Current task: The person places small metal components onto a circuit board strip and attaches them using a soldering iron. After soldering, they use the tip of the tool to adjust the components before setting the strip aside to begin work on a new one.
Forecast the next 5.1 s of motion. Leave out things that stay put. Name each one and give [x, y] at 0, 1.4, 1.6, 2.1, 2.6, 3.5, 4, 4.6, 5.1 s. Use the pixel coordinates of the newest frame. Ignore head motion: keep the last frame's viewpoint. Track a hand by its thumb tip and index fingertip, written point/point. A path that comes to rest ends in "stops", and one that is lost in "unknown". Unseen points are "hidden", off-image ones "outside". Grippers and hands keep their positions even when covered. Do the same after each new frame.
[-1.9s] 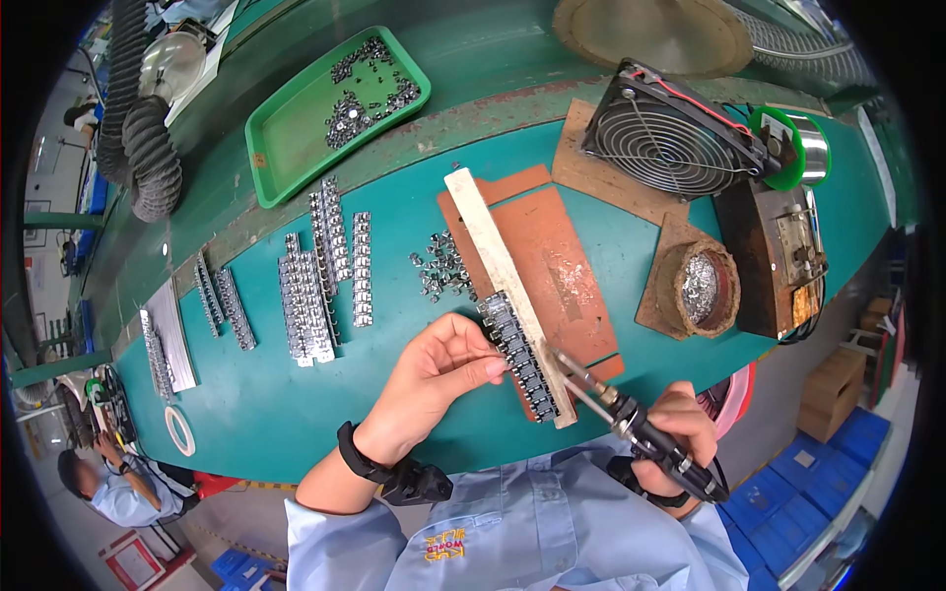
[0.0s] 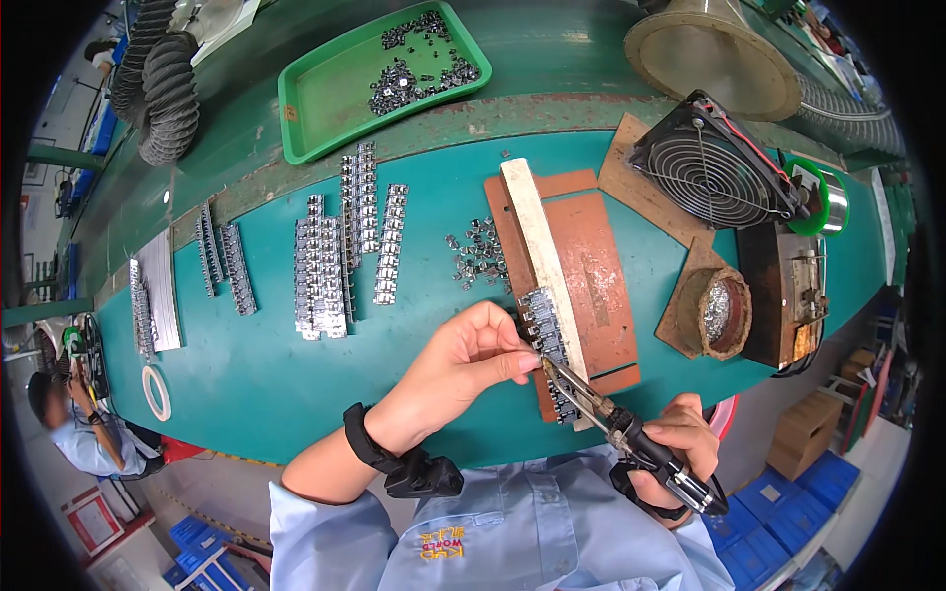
black soldering iron: [633, 436] [662, 383] [662, 382] [660, 384] [658, 383] [656, 382] [656, 382] [656, 382] [635, 454]
small metal component: hidden [468, 283] [495, 316] [532, 385] [529, 376] stops
left hand: [528, 359]/[514, 347] [456, 297]/[452, 283] [482, 326]/[474, 314] [516, 393]/[524, 380] [519, 373]/[512, 353] stops
right hand: [621, 471]/[653, 428] [646, 412]/[676, 377] [645, 410]/[674, 377] [640, 407]/[674, 378] [637, 411]/[673, 380] [635, 413]/[671, 382] [635, 413]/[671, 382] [635, 413]/[671, 382] [630, 489]/[655, 449]

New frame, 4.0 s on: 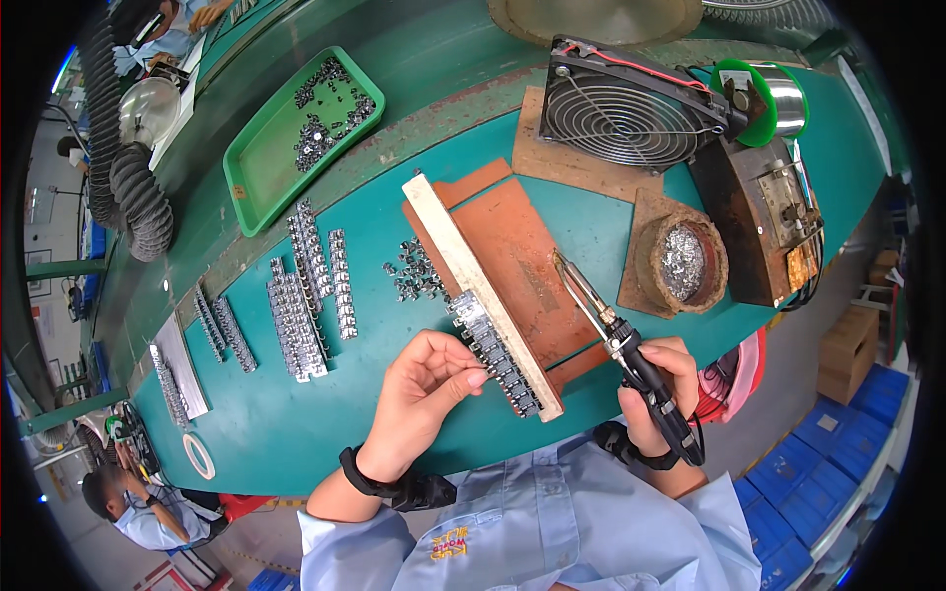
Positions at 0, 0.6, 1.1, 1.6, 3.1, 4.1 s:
black soldering iron: [630, 355] [629, 355] [612, 437] [607, 425] [637, 350] [631, 355]
right hand: [615, 391]/[646, 351] [614, 391]/[645, 351] [614, 474]/[631, 429] [609, 460]/[627, 417] [634, 396]/[655, 345] [622, 385]/[645, 345]

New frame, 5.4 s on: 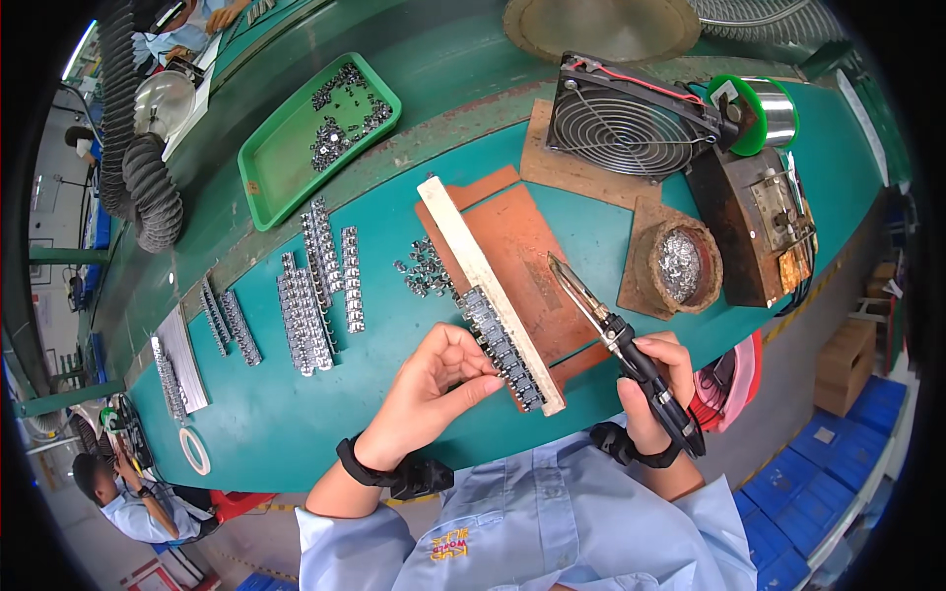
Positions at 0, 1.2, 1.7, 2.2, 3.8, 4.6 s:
black soldering iron: [625, 350] [643, 398] [611, 429] [614, 426] [635, 350] [632, 351]
left hand: [497, 386]/[481, 358] [495, 382]/[475, 357] [497, 381]/[478, 360] [501, 382]/[480, 359] [441, 342]/[438, 334] [426, 310]/[414, 306]
right hand: [616, 382]/[641, 345] [639, 439]/[660, 391] [616, 473]/[629, 425] [617, 462]/[632, 420] [636, 388]/[650, 339] [630, 385]/[646, 342]

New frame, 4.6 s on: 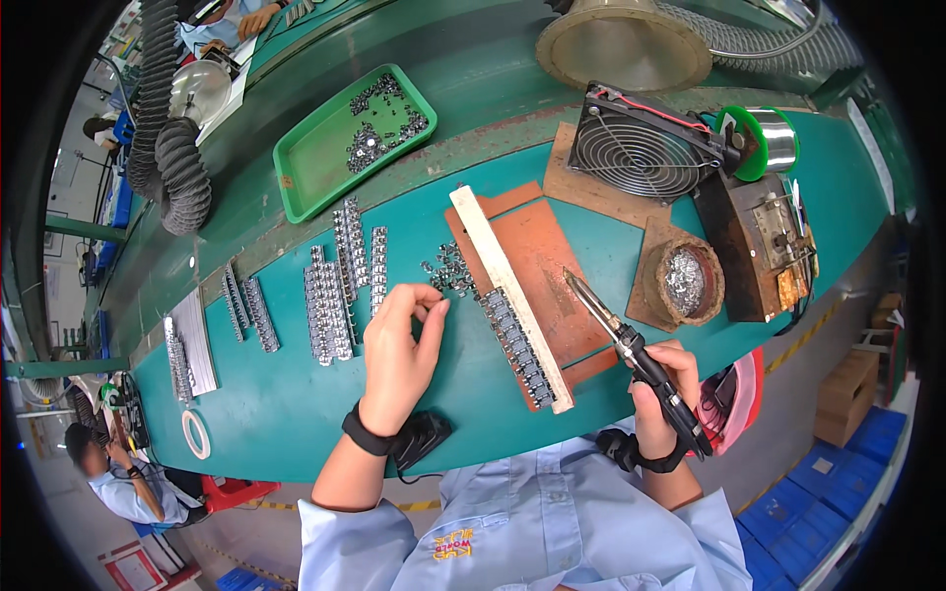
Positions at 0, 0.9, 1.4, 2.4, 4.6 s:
black soldering iron: [639, 358] [635, 358] [634, 356] [632, 355] [628, 440]
small metal component: [446, 297] [508, 380] [519, 388] [516, 384] hidden
left hand: [448, 309]/[436, 305] [497, 381]/[501, 373] [511, 390]/[503, 370] [509, 388]/[495, 352] unknown
right hand: [635, 389]/[652, 350] [628, 387]/[648, 352] [626, 387]/[648, 352] [626, 392]/[647, 355] [635, 473]/[649, 435]

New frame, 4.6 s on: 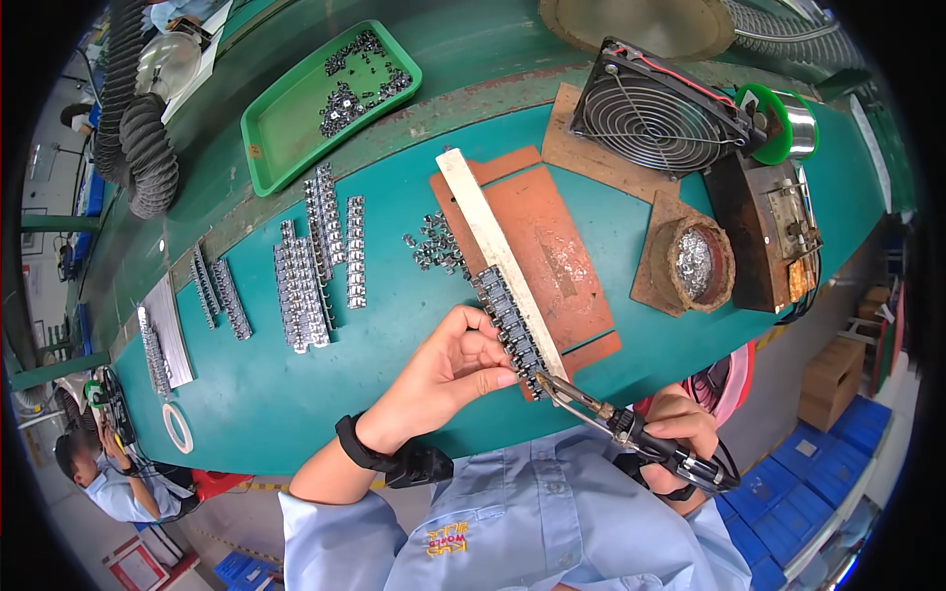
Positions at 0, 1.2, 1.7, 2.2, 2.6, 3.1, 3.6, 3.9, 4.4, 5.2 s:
black soldering iron: [631, 433] [621, 432] [621, 430] [621, 432] [620, 434] [712, 381] [642, 429] [629, 433] [625, 431] [703, 363]

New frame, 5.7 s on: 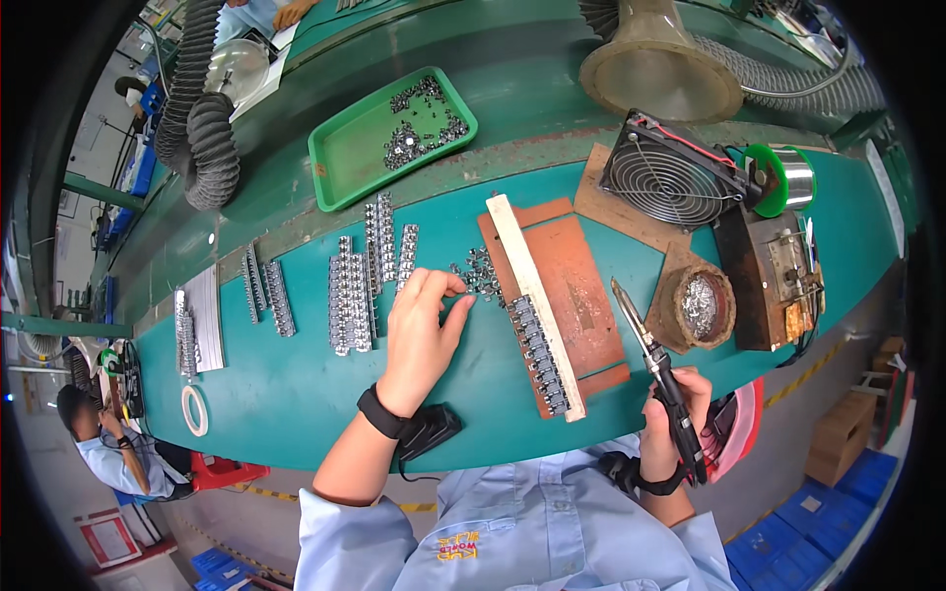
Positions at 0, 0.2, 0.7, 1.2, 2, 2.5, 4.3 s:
black soldering iron: [662, 378] [659, 378] [659, 383] [656, 381] [655, 385] hidden [629, 461]
small metal component: [470, 293] [460, 288] [487, 359] [533, 397] [539, 405] stops
left hand: [463, 304]/[455, 293] [458, 300]/[448, 295] [477, 367]/[479, 354] [520, 401]/[524, 393] [531, 405]/[519, 396] stops

